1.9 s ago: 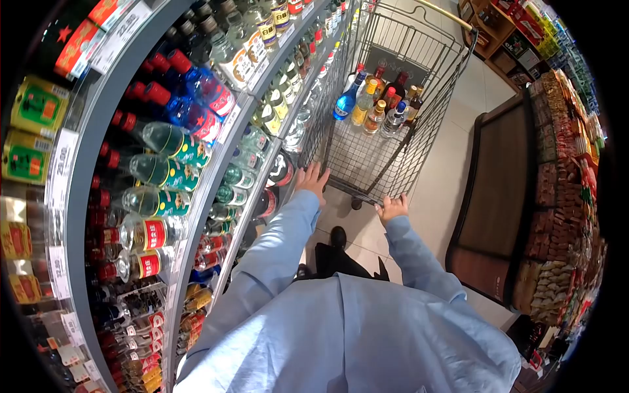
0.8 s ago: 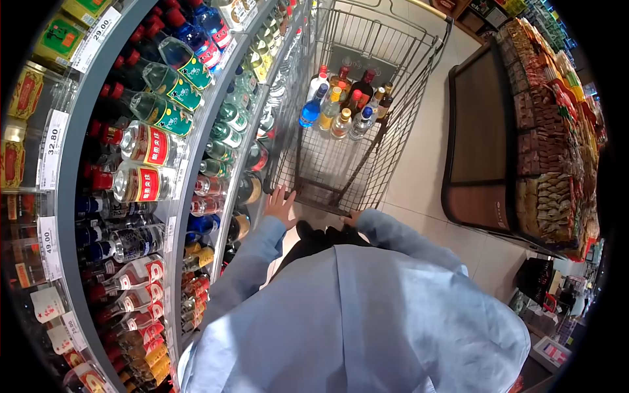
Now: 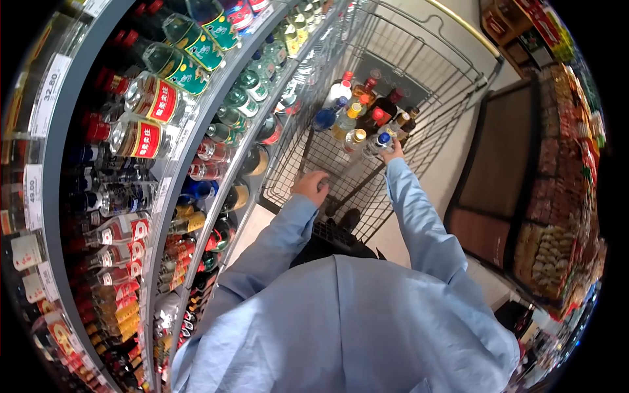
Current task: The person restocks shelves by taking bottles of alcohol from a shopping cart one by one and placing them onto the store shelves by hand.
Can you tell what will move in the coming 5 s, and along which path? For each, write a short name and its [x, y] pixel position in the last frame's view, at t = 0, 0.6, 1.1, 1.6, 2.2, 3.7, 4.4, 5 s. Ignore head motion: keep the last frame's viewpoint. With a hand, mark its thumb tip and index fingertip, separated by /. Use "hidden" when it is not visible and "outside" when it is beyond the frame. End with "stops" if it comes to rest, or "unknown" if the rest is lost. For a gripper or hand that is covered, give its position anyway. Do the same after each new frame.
clear liquor bottle with blue cap: [379, 142] [380, 145] [380, 155] [390, 199] [362, 207] [403, 164] [403, 155] [401, 130]
left hand: [327, 185]/[327, 177] [335, 204]/[335, 197] [334, 218]/[333, 210] [319, 216]/[336, 190] [319, 276]/[363, 246] [441, 217]/[440, 181] [426, 204]/[432, 175] [447, 192]/[447, 159]
right hand: [377, 150]/[393, 137] [372, 145]/[375, 140] [375, 152]/[382, 149] [423, 214]/[426, 210] [435, 287]/[435, 236] [412, 127]/[392, 122] [407, 114]/[394, 109] [433, 82]/[414, 71]

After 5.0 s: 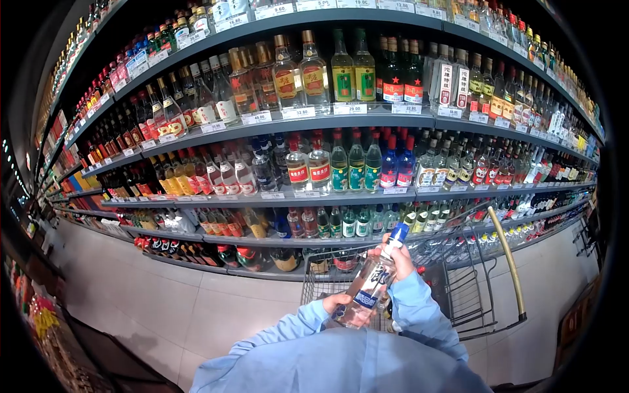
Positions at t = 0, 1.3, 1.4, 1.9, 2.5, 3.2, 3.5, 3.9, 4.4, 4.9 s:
clear liquor bottle with blue cap: [372, 281] [359, 275] [357, 270] [297, 223] [278, 184] [283, 170] [284, 171] [284, 171] [278, 168] [278, 169]
left hand: [348, 298]/[373, 306] [332, 268]/[365, 278] [321, 246]/[357, 261] [246, 228]/[280, 225] [255, 196]/[266, 198] [269, 179]/[281, 179] [272, 179]/[281, 177] [273, 179]/[282, 179] [255, 175]/[245, 161] [262, 182]/[252, 166]
right hand: [388, 247]/[385, 238] [378, 231]/[378, 223] [377, 224]/[376, 216] [298, 179]/[305, 175] [249, 158]/[253, 151] [257, 156]/[258, 150] [264, 159]/[265, 154] [267, 156]/[269, 150] [269, 144]/[275, 137] [270, 146]/[278, 137]

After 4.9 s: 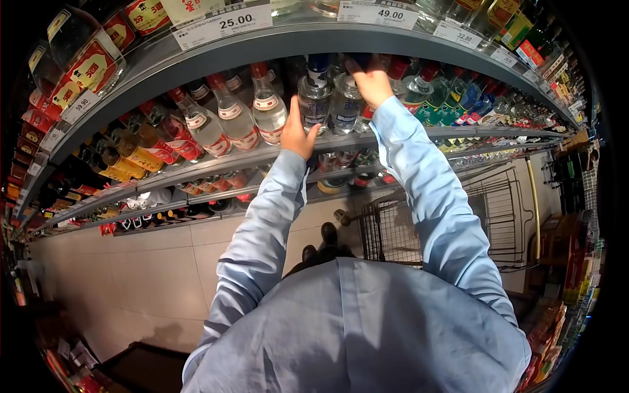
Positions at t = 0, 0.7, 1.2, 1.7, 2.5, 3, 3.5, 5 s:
blue glass liquor bottle: hidden [429, 203] [429, 203] [429, 203] [427, 203] [423, 206] [426, 227] [336, 246]
left hand: [318, 127]/[292, 97] [320, 229]/[322, 226] [387, 234]/[388, 231] [425, 262]/[423, 260] [433, 266]/[430, 261] [422, 274]/[428, 261] [410, 273]/[419, 254] [289, 264]/[314, 267]
right hand: [346, 62]/[356, 45] [383, 217]/[380, 213] [412, 235]/[412, 230] [467, 208]/[472, 201] [442, 201]/[446, 196] [432, 204]/[435, 203] [444, 207]/[444, 212] [373, 192]/[373, 204]

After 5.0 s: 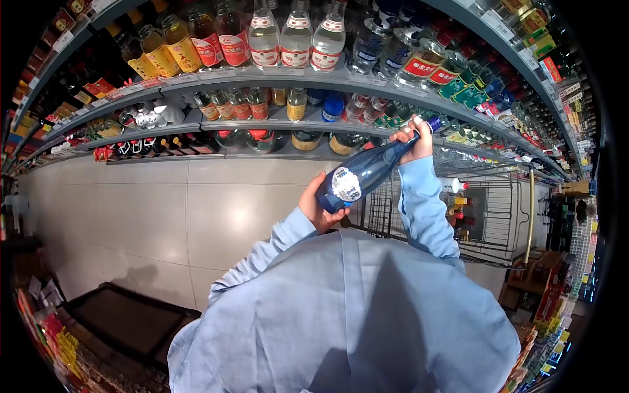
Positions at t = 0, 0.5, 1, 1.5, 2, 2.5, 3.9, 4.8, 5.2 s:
blue glass liquor bottle: [366, 172] [348, 154] [357, 139] [349, 133] [330, 114] [317, 109] stops
left hand: [322, 172]/[345, 183] [299, 156]/[323, 164] [317, 136]/[336, 143] [312, 123]/[327, 137] [319, 125]/[322, 122] [321, 117]/[313, 115] [316, 133]/[319, 126] [335, 170]/[341, 169] [302, 232]/[308, 229]
right hand: [418, 116]/[415, 128] [395, 93]/[392, 105] [398, 90]/[394, 92] [378, 110]/[378, 107] [330, 113]/[330, 109] [317, 110]/[317, 106] [320, 117]/[318, 114] [356, 186]/[352, 184] [317, 247]/[309, 228]

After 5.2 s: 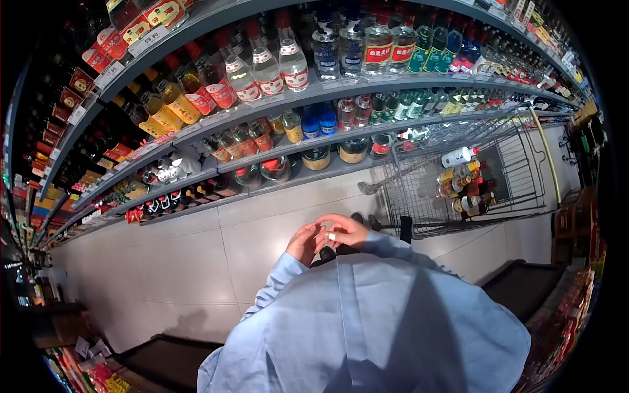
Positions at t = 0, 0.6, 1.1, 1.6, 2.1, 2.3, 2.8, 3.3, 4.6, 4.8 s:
clear liquor bottle with gold cap and orange label: [451, 189] [451, 189] [451, 189] [449, 186] [445, 189] [446, 191] [459, 193] [451, 192] [340, 193] [334, 191]
left hand: [313, 226]/[319, 224] [363, 221]/[365, 219] [455, 193]/[457, 190] [458, 190]/[457, 189] [449, 201]/[447, 200] [447, 198]/[445, 197] [453, 182]/[450, 185] [478, 191]/[480, 176] [334, 257]/[336, 213] [330, 252]/[334, 209]
right hand: [329, 236]/[318, 222] [376, 239]/[365, 220] [468, 201]/[460, 199] [464, 185]/[468, 173] [453, 180]/[456, 179] [454, 183]/[457, 181] [503, 162]/[502, 163] [492, 138]/[491, 145] [325, 147]/[320, 143] [313, 139]/[310, 139]

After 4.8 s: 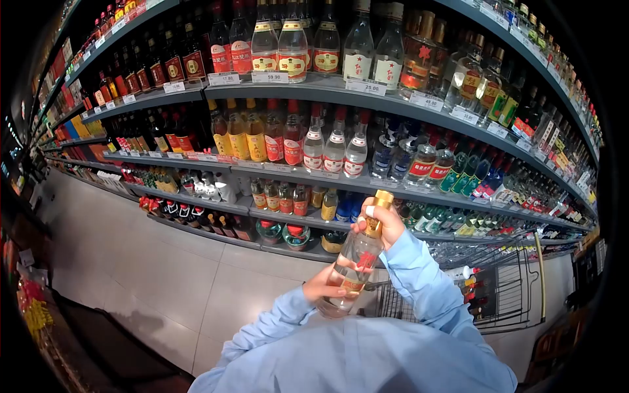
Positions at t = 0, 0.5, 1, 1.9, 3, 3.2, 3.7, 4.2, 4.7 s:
clear liquor bottle with gold cap and orange label: [355, 260] [387, 219] [461, 129] [456, 60] [443, 68] stops
left hand: [348, 292]/[359, 265] [373, 248]/[382, 236] [449, 167]/[449, 133] [436, 106]/[442, 86] [435, 112]/[441, 103] [432, 108]/[441, 101] [432, 43]/[438, 26] [435, 50]/[443, 35] [430, 56]/[434, 41]
right hand: [368, 208]/[365, 208] [398, 181]/[396, 182] [480, 89]/[480, 84] [460, 20]/[469, 16] [445, 30]/[448, 23] [451, 31]/[458, 22] [457, 30]/[453, 19] stops

